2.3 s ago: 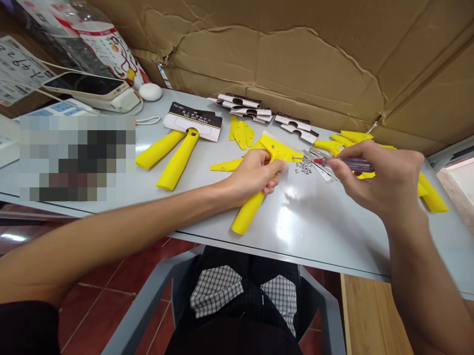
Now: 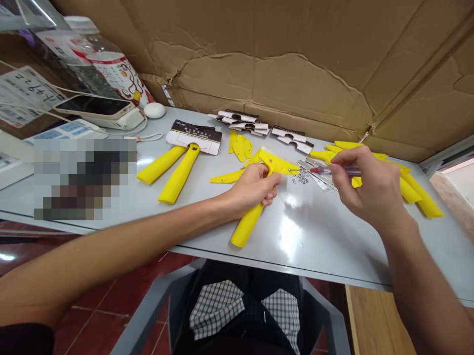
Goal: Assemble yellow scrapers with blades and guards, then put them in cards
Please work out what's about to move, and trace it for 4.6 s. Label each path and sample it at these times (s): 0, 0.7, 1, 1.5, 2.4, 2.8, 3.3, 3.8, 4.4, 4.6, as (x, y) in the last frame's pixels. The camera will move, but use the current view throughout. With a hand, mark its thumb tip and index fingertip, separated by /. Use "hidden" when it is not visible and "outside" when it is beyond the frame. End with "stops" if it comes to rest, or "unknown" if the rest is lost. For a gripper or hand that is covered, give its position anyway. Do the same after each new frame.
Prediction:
right hand: (333, 167)/(332, 166) (329, 179)/(325, 179) (332, 170)/(328, 168) (323, 176)/(322, 174) (323, 170)/(334, 174) (321, 172)/(332, 174) (329, 175)/(333, 173) (330, 171)/(331, 169) (327, 171)/(328, 171) (328, 169)/(329, 173)

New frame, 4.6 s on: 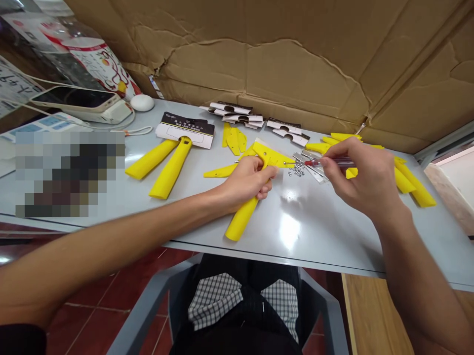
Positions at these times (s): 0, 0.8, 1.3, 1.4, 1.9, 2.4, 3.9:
right hand: (323, 160)/(324, 164) (323, 164)/(323, 164) (323, 163)/(316, 164) (322, 162)/(319, 163) (319, 164)/(325, 158) (318, 164)/(329, 163) (325, 162)/(321, 152)

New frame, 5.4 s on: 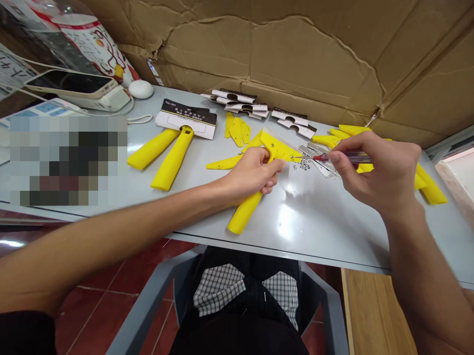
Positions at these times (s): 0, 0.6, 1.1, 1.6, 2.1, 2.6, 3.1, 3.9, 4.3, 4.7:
right hand: (328, 154)/(337, 158) (328, 159)/(332, 153) (330, 159)/(329, 152) (329, 161)/(335, 156) (332, 161)/(329, 168) (331, 162)/(335, 157) (328, 156)/(339, 162) (330, 158)/(330, 154) (325, 160)/(330, 159) (325, 157)/(325, 159)

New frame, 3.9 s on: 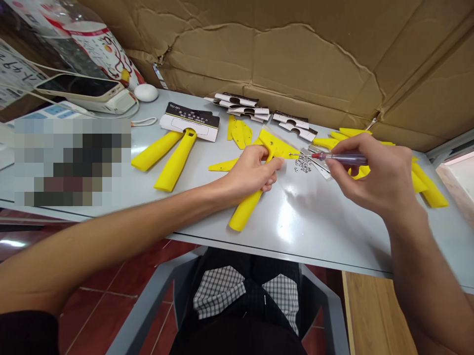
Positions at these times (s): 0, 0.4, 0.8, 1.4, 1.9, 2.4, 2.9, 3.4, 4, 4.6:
yellow scraper with blade: (258, 181) (258, 184) (258, 187) (258, 176) (257, 175) (256, 173) (256, 179) (271, 170) (261, 168) (261, 172)
purple and red screwdriver: (331, 157) (330, 161) (328, 161) (323, 174) (318, 184) (315, 176) (313, 178) (319, 182) (320, 181) (323, 185)
left hand: (284, 161)/(278, 165) (284, 165)/(280, 171) (285, 168)/(283, 175) (284, 157)/(279, 159) (280, 154)/(277, 157) (290, 157)/(279, 155) (290, 164)/(279, 162) (286, 146)/(278, 127) (277, 147)/(279, 144) (279, 150)/(278, 149)
right hand: (330, 161)/(331, 157) (326, 163)/(331, 162) (326, 160)/(326, 161) (320, 178)/(316, 177) (317, 186)/(319, 189) (316, 182)/(313, 182) (312, 182)/(303, 182) (319, 183)/(312, 183) (322, 187)/(313, 182) (323, 162)/(311, 162)

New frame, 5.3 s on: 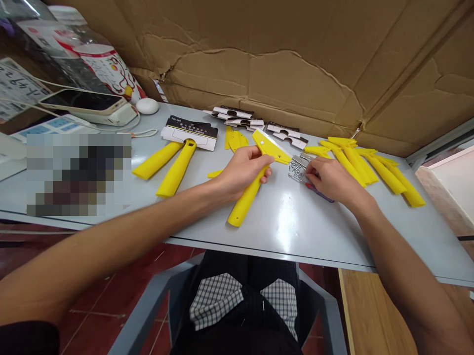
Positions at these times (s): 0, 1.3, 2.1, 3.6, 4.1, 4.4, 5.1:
yellow scraper with blade: (256, 178) (260, 195) (261, 195) (261, 195) (261, 189) (260, 184) (262, 179)
left hand: (275, 159)/(274, 159) (282, 172)/(281, 172) (282, 172)/(283, 173) (282, 172)/(282, 173) (281, 168)/(281, 169) (281, 165)/(282, 161) (277, 174)/(289, 157)
right hand: (310, 174)/(308, 179) (290, 168)/(291, 172) (291, 170)/(288, 171) (297, 171)/(289, 172) (298, 167)/(298, 158) stops

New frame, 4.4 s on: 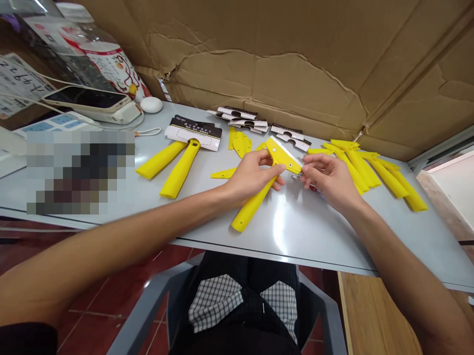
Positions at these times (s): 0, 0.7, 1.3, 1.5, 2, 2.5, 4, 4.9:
yellow scraper with blade: (264, 185) (266, 180) (265, 180) (265, 178) (266, 180) (268, 181) (268, 184) (275, 201)
left hand: (286, 166)/(286, 163) (281, 176)/(293, 159) (280, 176)/(294, 162) (287, 165)/(291, 148) (280, 162)/(279, 152) (283, 164)/(282, 155) (286, 167)/(283, 156) (299, 184)/(293, 174)
right hand: (299, 167)/(302, 163) (300, 167)/(303, 163) (309, 162)/(306, 159) (311, 169)/(302, 168) (302, 176)/(294, 177) (306, 175)/(299, 176) (309, 174)/(302, 179) (303, 170)/(303, 174)

